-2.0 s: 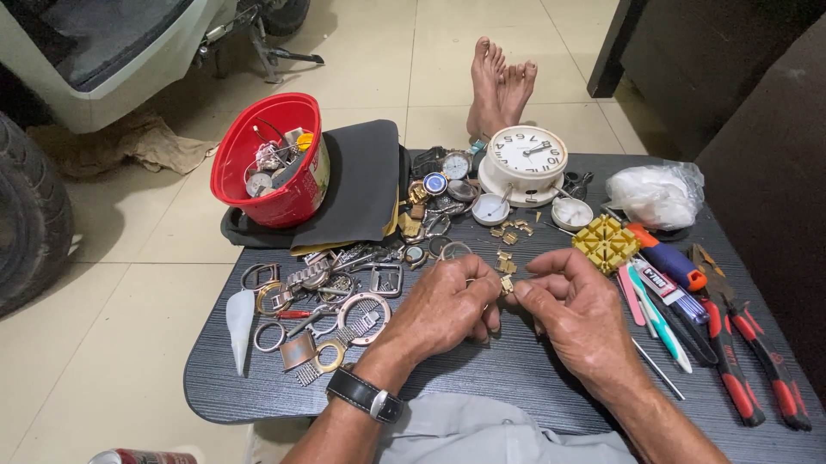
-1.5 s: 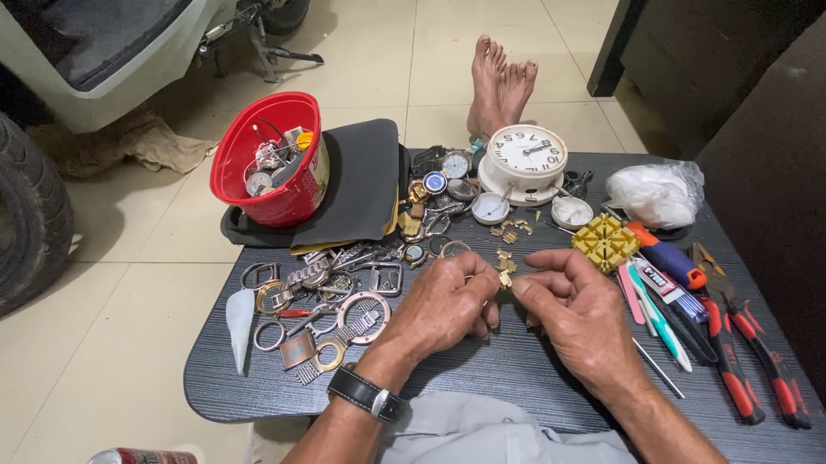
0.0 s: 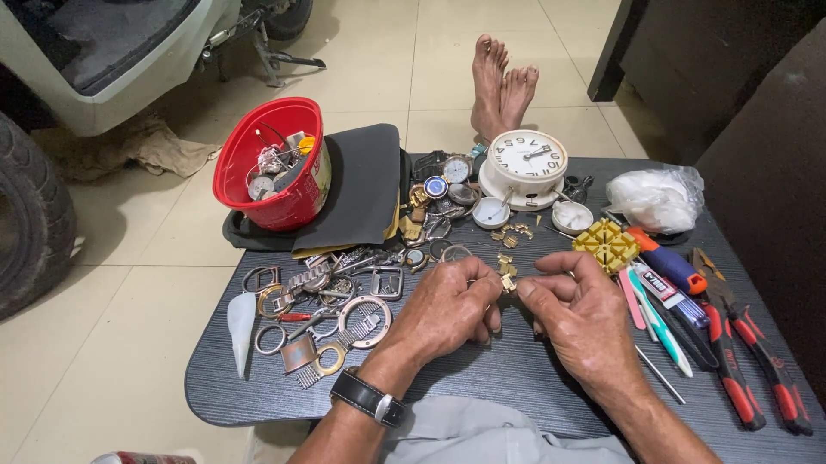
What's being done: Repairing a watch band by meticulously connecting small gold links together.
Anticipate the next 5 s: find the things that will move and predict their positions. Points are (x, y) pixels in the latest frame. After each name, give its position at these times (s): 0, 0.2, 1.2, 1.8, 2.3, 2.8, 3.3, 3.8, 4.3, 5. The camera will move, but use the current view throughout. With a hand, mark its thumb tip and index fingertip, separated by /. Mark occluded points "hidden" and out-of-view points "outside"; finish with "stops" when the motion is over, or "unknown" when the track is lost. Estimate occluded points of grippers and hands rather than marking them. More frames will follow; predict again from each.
small watchmaker's hammer: (644, 356) (644, 356) (644, 356) (579, 295) (562, 292) (553, 274) (555, 276) (561, 279) (563, 286) (605, 314)
left hand: (492, 283)/(498, 304) (493, 284)/(499, 305) (494, 286)/(504, 299) (493, 286)/(501, 297) (493, 282)/(501, 293) (495, 284)/(502, 293) (490, 280)/(500, 293) (485, 275)/(496, 290) (478, 268)/(492, 278) (442, 250)/(452, 250)
right hand: (526, 292)/(538, 269) (526, 294)/(538, 270) (540, 291)/(547, 279) (595, 312)/(604, 329) (575, 310)/(583, 316) (558, 301)/(559, 294) (549, 306)/(548, 301) (568, 300)/(577, 299) (570, 302)/(578, 300) (570, 224)/(575, 230)

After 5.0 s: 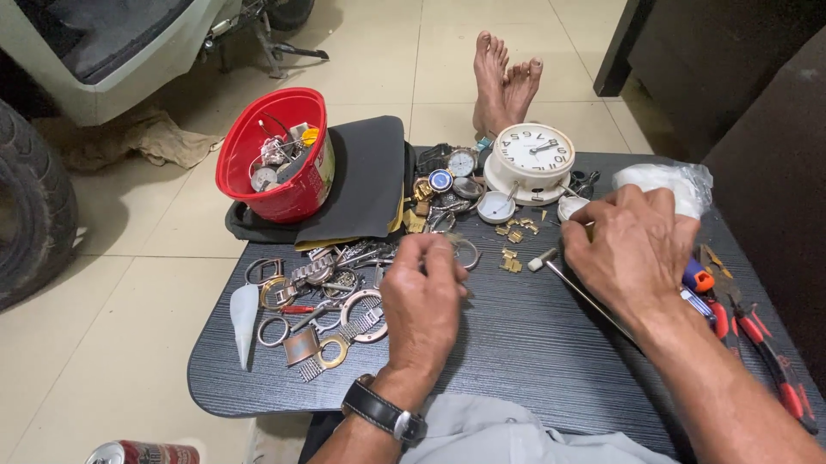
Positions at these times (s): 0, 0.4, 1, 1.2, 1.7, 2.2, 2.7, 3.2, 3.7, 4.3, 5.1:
gold watch with link band: hidden hidden hidden hidden hidden hidden hidden hidden (485, 256) (500, 264) (500, 264)
short metal pin punch: hidden hidden hidden hidden hidden hidden hidden hidden (521, 236) (543, 257) (542, 257)
silver metal link watch: (312, 269) (312, 269) (312, 269) (312, 269) (312, 269) (308, 273) (306, 273) (306, 279) (314, 287) stops
left hand: (444, 245)/(454, 245) (499, 293)/(498, 304) (494, 295)/(494, 312) (496, 311)/(484, 332) (516, 299)/(494, 318) (502, 299)/(498, 310) (511, 291)/(493, 318) (503, 305)/(492, 331) (474, 258)/(488, 273) (492, 259)/(506, 271) (491, 260)/(505, 274)
right hand: (572, 220)/(578, 225) (522, 261)/(522, 254) (528, 249)/(527, 245) (452, 255)/(442, 247) (344, 294)/(341, 302) (341, 294)/(341, 296) (347, 290)/(341, 301) (348, 253)/(325, 222) (526, 247)/(536, 244) (524, 277)/(516, 276) (521, 280)/(506, 283)

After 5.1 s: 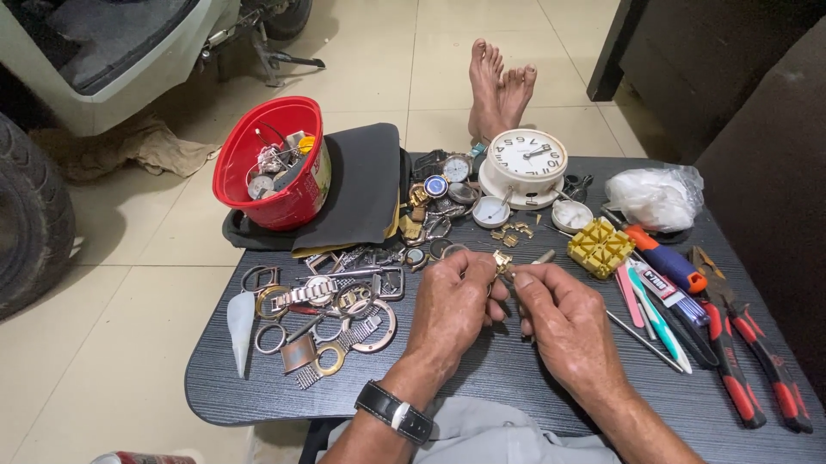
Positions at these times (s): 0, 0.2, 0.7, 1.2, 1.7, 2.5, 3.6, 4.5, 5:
left hand: (490, 262)/(504, 276) (490, 263)/(504, 276) (491, 263)/(505, 279) (491, 268)/(506, 280) (493, 268)/(506, 282) (499, 268)/(508, 282) (497, 271)/(502, 274) (500, 284)/(499, 263) (500, 287)/(483, 253)

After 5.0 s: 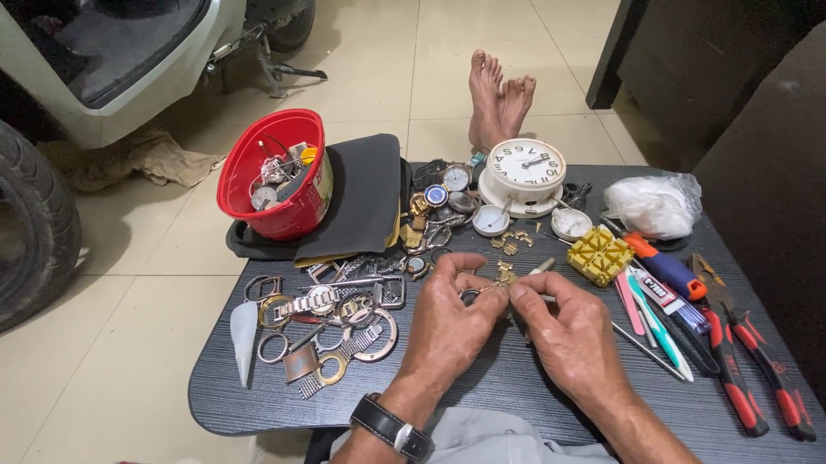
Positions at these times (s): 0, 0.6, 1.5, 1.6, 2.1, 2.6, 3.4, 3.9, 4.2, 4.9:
gold watch with link band: (490, 290) (493, 300) (509, 305) (510, 305) (510, 306) (511, 307) (510, 307) (510, 308) (510, 307) (480, 299)
small watchmaker's hammer: (623, 333) (623, 333) (566, 270) (561, 276) (550, 303) (546, 305) (545, 307) (550, 306) (547, 306) (565, 303)
short metal pin punch: (541, 268) (548, 292) (578, 280) stops
left hand: (497, 296)/(481, 262) (498, 305)/(493, 267) (501, 311)/(507, 260) (502, 310)/(506, 256) (504, 314)/(507, 253) (502, 315)/(507, 253) (504, 315)/(509, 252) (507, 315)/(508, 251) (506, 314)/(506, 253) (505, 291)/(507, 282)
right hand: (518, 293)/(512, 298) (550, 304)/(555, 272) (575, 284)/(588, 290) (575, 293)/(583, 296) (567, 322)/(562, 308) (565, 324)/(559, 313) (564, 327)/(558, 318) (568, 324)/(565, 316) (566, 324)/(563, 316) (577, 314)/(580, 312)

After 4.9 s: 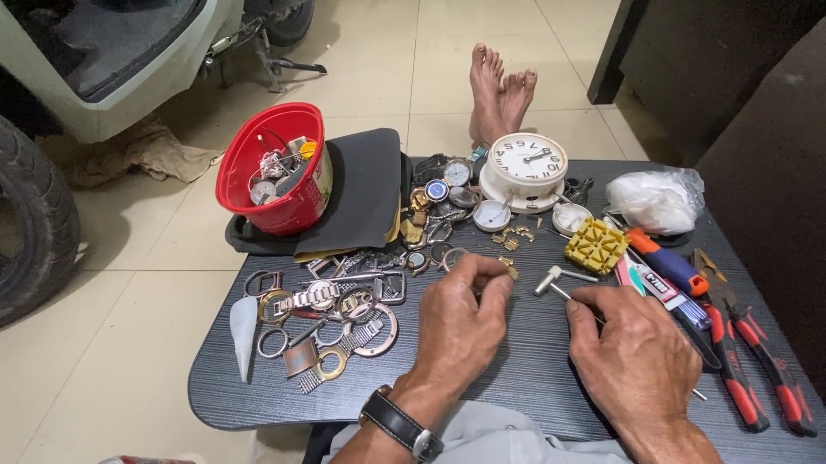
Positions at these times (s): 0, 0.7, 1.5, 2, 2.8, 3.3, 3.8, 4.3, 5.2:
gold watch with link band: (480, 294) (504, 281) (486, 295) hidden hidden hidden (504, 301) (504, 303) hidden
small watchmaker's hammer: (567, 296) (635, 341) stops
short gold band link section: hidden hidden hidden hidden (521, 257) (507, 267) (507, 267) (507, 270) (512, 282)
left hand: (506, 285)/(508, 277) (493, 279)/(498, 261) (468, 267)/(481, 272) (476, 269)/(491, 277) (482, 271)/(494, 276) (489, 275)/(497, 281) (489, 279)/(501, 284) (487, 278)/(499, 286) (477, 271)/(494, 277)
right hand: (578, 309)/(581, 307) (519, 289)/(512, 286) (527, 276)/(521, 275) (531, 248)/(527, 244) (528, 262)/(532, 253) (520, 277)/(527, 256) (523, 270)/(530, 256) (522, 278)/(528, 254) (529, 285)/(534, 270)

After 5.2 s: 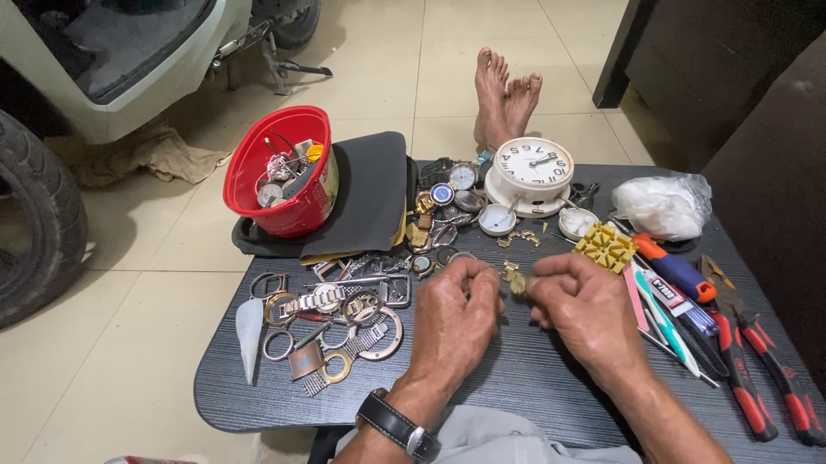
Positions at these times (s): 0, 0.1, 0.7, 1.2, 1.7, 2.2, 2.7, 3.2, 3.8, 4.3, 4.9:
short gold band link section: (518, 285) (519, 294) (516, 314) stops
left hand: (483, 274)/(499, 280) (480, 272)/(497, 278) (492, 278)/(501, 283) (486, 275)/(498, 280) (467, 265)/(485, 259) (483, 279)/(485, 250) (498, 282)/(498, 273) (497, 279)/(502, 276) (461, 257)/(477, 258) (467, 260)/(483, 264) (475, 266)/(491, 272)
right hand: (534, 288)/(539, 273) (536, 300)/(537, 283) (543, 245)/(543, 233) (527, 249)/(525, 239) (553, 258)/(548, 250) (548, 265)/(555, 246) (545, 274)/(552, 267) (543, 278)/(545, 272) (538, 283)/(520, 271) (532, 267)/(547, 258) (534, 273)/(539, 261)

